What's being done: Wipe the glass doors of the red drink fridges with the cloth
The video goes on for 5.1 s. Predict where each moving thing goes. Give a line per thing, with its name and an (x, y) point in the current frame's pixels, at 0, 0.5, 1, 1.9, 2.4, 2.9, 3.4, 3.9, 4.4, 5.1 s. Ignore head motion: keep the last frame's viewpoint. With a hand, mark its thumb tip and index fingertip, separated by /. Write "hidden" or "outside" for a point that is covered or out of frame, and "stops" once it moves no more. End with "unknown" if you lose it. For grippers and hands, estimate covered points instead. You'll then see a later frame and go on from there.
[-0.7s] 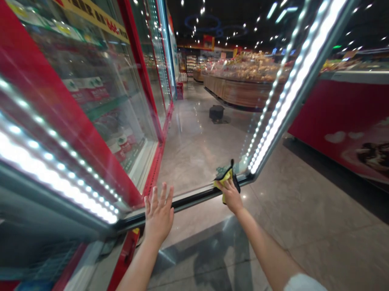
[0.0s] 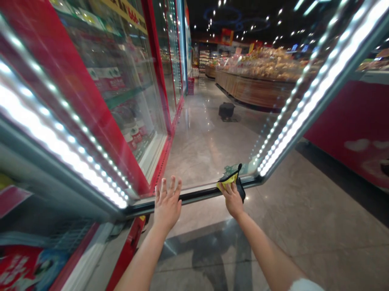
yellow and grey cleaning cloth: (232, 182) (219, 185) (184, 195) (156, 203) (187, 195) (220, 185) (190, 201) (159, 210) (167, 207) (245, 193)
red-framed glass fridge door: (188, 85) (186, 84) (192, 85) (194, 91) (190, 87) (191, 86) (193, 93) (198, 103) (197, 96) (193, 94)
left hand: (181, 201)/(181, 181) (166, 206)/(168, 184) (134, 214)/(144, 193) (121, 235)/(119, 214) (143, 225)/(140, 202) (155, 215)/(161, 194) (131, 222)/(143, 197) (115, 248)/(123, 221) (137, 232)/(141, 210) (182, 224)/(192, 205)
right hand: (227, 194)/(217, 184) (212, 195)/(202, 190) (183, 204)/(169, 202) (150, 214)/(135, 216) (189, 200)/(172, 205) (217, 195)/(205, 194) (194, 211)/(179, 217) (157, 221)/(140, 226) (166, 218)/(151, 223) (243, 201)/(231, 201)

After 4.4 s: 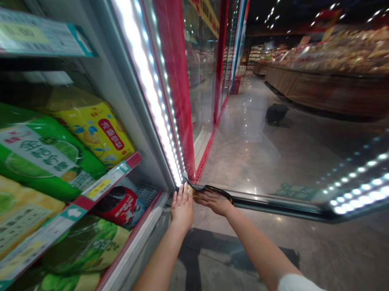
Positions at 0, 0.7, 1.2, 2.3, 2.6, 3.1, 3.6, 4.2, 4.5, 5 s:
yellow and grey cleaning cloth: (208, 193) (295, 207) (311, 214) (322, 190) (317, 193) (357, 186) outside outside outside outside
red-framed glass fridge door: (261, 93) (254, 91) (256, 92) (264, 88) (264, 84) (287, 68) (349, 17) outside outside outside
left hand: (187, 205)/(190, 188) (222, 213)/(232, 200) (239, 205)/(253, 194) (252, 202)/(264, 191) (251, 203)/(267, 194) (274, 199)/(298, 194) (339, 198)/(382, 195) outside outside outside
right hand: (207, 202)/(195, 202) (290, 215)/(275, 211) (305, 215)/(291, 202) (324, 191)/(339, 184) (322, 191)/(343, 187) (345, 177)/(352, 162) outside outside outside outside

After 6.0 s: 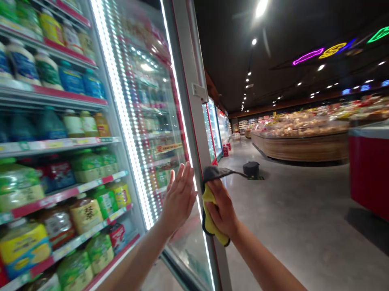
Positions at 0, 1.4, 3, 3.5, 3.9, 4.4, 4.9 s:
yellow and grey cleaning cloth: (214, 208) hidden outside outside outside outside outside
red-framed glass fridge door: (161, 133) (67, 159) (52, 213) (48, 219) (52, 244) stops

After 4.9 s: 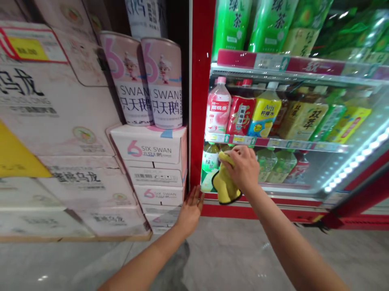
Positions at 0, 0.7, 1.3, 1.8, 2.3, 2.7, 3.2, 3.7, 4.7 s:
yellow and grey cleaning cloth: (227, 178) (220, 153) (206, 181) (209, 192) (206, 192) (238, 197) (245, 197) (259, 197) (265, 194)
left hand: (198, 211)/(204, 194) (200, 210)/(206, 194) (197, 212)/(202, 199) (192, 220)/(200, 208) (189, 223)/(196, 213) (193, 217)/(200, 204) (197, 210)/(207, 200) (209, 207)/(222, 199) (245, 205)/(255, 196)
right hand: (222, 161)/(225, 157) (216, 165)/(214, 151) (201, 188)/(194, 186) (202, 201)/(195, 199) (201, 202)/(194, 199) (227, 206)/(221, 204) (235, 205)/(232, 204) (250, 204)/(248, 204) (267, 197)/(274, 187)

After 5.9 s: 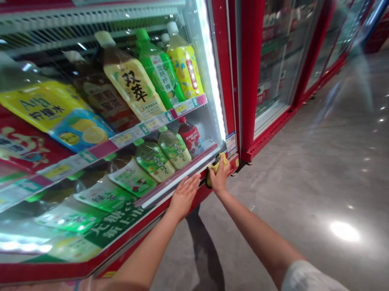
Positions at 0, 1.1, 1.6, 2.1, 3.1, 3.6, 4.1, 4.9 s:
yellow and grey cleaning cloth: (216, 168) (231, 147) (217, 153) (211, 162) (205, 168) (186, 175) (176, 190) (170, 181)
left hand: (191, 195)/(203, 179) (196, 182)/(206, 168) (194, 185)/(204, 170) (186, 193)/(196, 177) (159, 216)/(172, 197) (146, 229)/(157, 208) (129, 248)/(133, 224) (114, 261)/(120, 235)
right hand: (215, 166)/(223, 152) (224, 149)/(234, 137) (219, 158)/(218, 147) (213, 164)/(209, 153) (202, 171)/(199, 160) (185, 179)/(182, 165) (177, 194)/(167, 189) (169, 185)/(163, 175)

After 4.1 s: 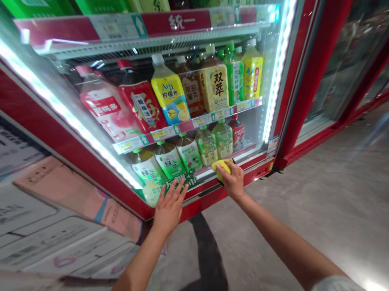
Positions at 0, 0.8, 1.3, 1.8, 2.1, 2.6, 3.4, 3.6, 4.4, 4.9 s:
yellow and grey cleaning cloth: (223, 168) (222, 159) (210, 176) (187, 181) (205, 171) (174, 188) (170, 196) (184, 180) (153, 182) (128, 183)
left hand: (181, 203)/(189, 184) (170, 209)/(179, 190) (164, 212)/(173, 193) (159, 215)/(166, 195) (153, 219)/(160, 197) (159, 217)/(160, 199) (149, 228)/(155, 205) (146, 229)/(150, 205) (134, 235)/(144, 209) (134, 229)/(139, 208)
right hand: (222, 173)/(216, 166) (219, 163)/(217, 152) (213, 180)/(203, 176) (192, 187)/(179, 183) (206, 177)/(195, 174) (179, 193)/(162, 195) (175, 201)/(166, 193) (183, 188)/(177, 176) (158, 189)/(142, 183) (138, 191)/(112, 191)

